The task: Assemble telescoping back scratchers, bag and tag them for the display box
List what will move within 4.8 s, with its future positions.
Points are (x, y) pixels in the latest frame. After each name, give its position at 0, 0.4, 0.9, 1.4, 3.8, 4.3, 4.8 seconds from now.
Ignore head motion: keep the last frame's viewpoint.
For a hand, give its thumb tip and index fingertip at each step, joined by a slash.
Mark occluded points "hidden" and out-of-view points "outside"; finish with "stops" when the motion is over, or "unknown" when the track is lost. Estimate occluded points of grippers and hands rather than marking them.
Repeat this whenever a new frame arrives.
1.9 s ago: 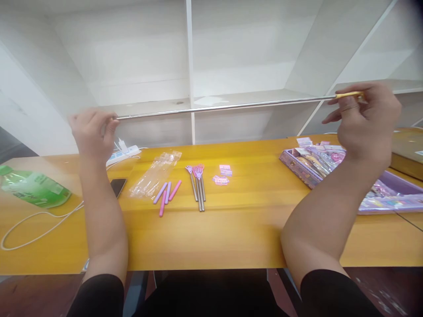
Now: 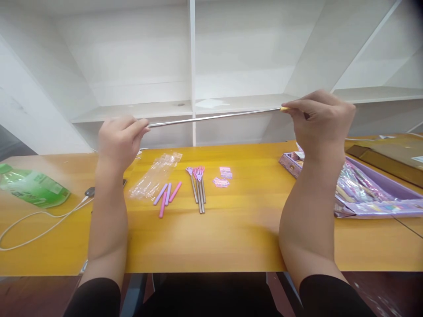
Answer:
yellow telescoping back scratcher: (215, 116) (210, 128) (194, 144) (195, 142) (243, 106) (241, 107) (231, 113)
left hand: (149, 126)/(146, 128) (173, 134)/(173, 139) (176, 144)/(179, 148) (181, 145)/(181, 146) (121, 123)/(121, 121) (116, 127)/(115, 120) (146, 129)/(143, 133)
right hand: (285, 105)/(280, 106) (255, 115)/(245, 119) (212, 138)/(208, 146) (219, 136)/(210, 143) unknown

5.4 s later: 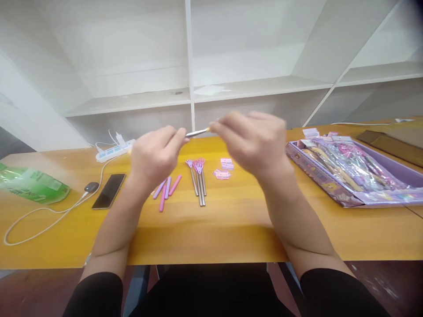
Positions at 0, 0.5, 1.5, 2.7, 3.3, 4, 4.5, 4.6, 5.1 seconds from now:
yellow telescoping back scratcher: (198, 133) (192, 137) (232, 113) (213, 118) (196, 145) (207, 143) (220, 147) (222, 148) (236, 131)
clear plastic bag: (154, 171) (154, 171) hidden hidden (151, 129) (168, 140) (181, 146) (184, 146) (194, 126)
clear plastic bag: hidden hidden hidden hidden (145, 120) (147, 124) (147, 127) (147, 127) (134, 134)
right hand: (224, 118)/(217, 130) (212, 129)/(209, 139) (229, 105)/(222, 104) (200, 124)/(200, 124) (179, 164)/(185, 165) (200, 161)/(208, 165) (216, 164)/(233, 164) (219, 165)/(240, 161) (222, 148)/(236, 152)

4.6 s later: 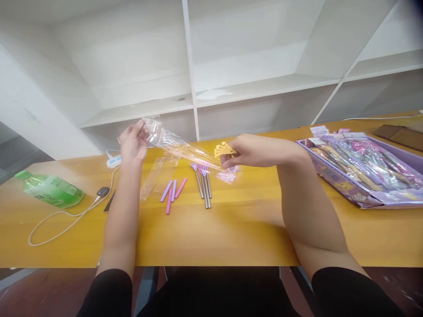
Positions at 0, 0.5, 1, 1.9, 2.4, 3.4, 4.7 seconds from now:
yellow telescoping back scratcher: (224, 151) (237, 134) (209, 158) (210, 127) (203, 137) (215, 132) (198, 148)
clear plastic bag: (188, 151) (196, 131) (135, 131) (106, 154) (107, 162) (106, 146) (110, 130)
clear plastic bag: (153, 134) (141, 140) (136, 145) hidden hidden hidden hidden
left hand: (143, 120)/(135, 128) (145, 145)/(139, 140) (195, 144)/(196, 129) (181, 141)/(169, 131) (188, 147)/(179, 135) (189, 170)/(187, 143) (199, 156)/(198, 138)
right hand: (222, 168)/(243, 162) (224, 151)/(239, 154) (205, 140)/(199, 148) (215, 134)/(216, 132) (208, 139)/(217, 156) (184, 153)/(201, 155) (198, 151)/(215, 145)

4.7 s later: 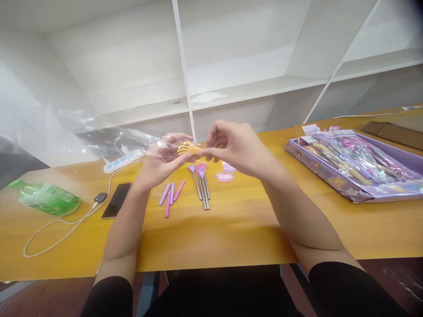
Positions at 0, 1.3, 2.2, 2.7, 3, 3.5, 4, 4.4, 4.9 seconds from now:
yellow telescoping back scratcher: (193, 151) (147, 134) (129, 113) (145, 120) (145, 119) (144, 119) (143, 122) (139, 126) (138, 118)
clear plastic bag: (106, 137) (103, 127) (117, 100) (129, 107) (126, 105) (123, 105) (123, 108) (109, 108) (106, 95)
left hand: (195, 158)/(192, 141) (151, 129)/(152, 129) (186, 138)/(182, 133) (197, 152)/(196, 148) (207, 162)/(201, 146) (211, 159)/(199, 145) (209, 163)/(200, 147) (209, 161)/(199, 150) (203, 163)/(196, 149)
right hand: (193, 153)/(209, 147) (205, 141)/(204, 141) (205, 153)/(202, 155) (199, 149)/(205, 151) (200, 146)/(208, 148) (195, 149)/(204, 146) (195, 142)/(215, 157) (198, 140)/(213, 158) (200, 138)/(205, 159)

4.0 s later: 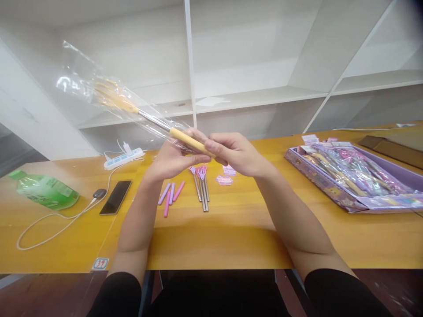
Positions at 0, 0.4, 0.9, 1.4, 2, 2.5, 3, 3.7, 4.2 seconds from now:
yellow telescoping back scratcher: (153, 121) (150, 124) (149, 116) (163, 137) (180, 169) (184, 173) (191, 181) stops
clear plastic bag: (135, 106) (123, 105) (122, 92) (154, 124) (178, 158) (182, 168) (190, 174) stops
pink paper tag: (225, 180) (225, 180) (225, 180) (225, 180) (225, 180) (225, 180) (225, 180) (223, 178) (220, 164)
left hand: (214, 164)/(206, 148) (214, 162)/(205, 151) (209, 164)/(202, 150) (153, 113)/(153, 110) (186, 128)/(176, 119) (190, 130)/(186, 136) (194, 135)/(190, 137) (187, 139)/(195, 141) (196, 140)/(195, 140)
right hand: (204, 143)/(220, 159) (207, 141)/(218, 160) (208, 140)/(210, 160) (189, 167)/(200, 173) (191, 204)/(197, 207) (206, 174)/(217, 177) (207, 180)/(209, 174) (222, 181)/(225, 177) (221, 165)/(223, 166)

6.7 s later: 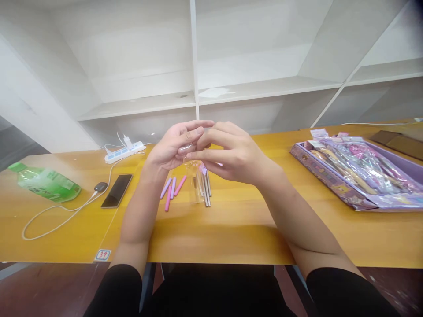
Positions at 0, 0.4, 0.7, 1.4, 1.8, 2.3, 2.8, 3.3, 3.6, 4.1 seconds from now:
yellow telescoping back scratcher: (195, 182) (195, 184) (193, 182) (190, 159) (186, 162) (184, 162) (194, 146) stops
clear plastic bag: (194, 174) (193, 174) (192, 172) (192, 156) (188, 158) (186, 157) (192, 151) (208, 139) (214, 139) (195, 152)
pink paper tag: (190, 154) (193, 158) (193, 156) (205, 118) (207, 120) (208, 118) (215, 122) (220, 125) (226, 128) (219, 123)
left hand: (208, 130)/(214, 127) (205, 130)/(208, 127) (202, 126)/(201, 119) (213, 135)/(210, 143) (216, 137)/(211, 140) (213, 136)/(209, 141) (219, 141)/(212, 143) (221, 142)/(219, 146) (222, 144)/(222, 148) (224, 144)/(214, 144)
right hand: (200, 154)/(187, 159) (201, 148)/(200, 140) (193, 157)/(195, 132) (217, 122)/(203, 118) (217, 127)/(206, 119) (213, 152)/(207, 137) (214, 130)/(211, 125) (209, 130)/(223, 132) (208, 134)/(230, 133) (215, 128)/(213, 126)

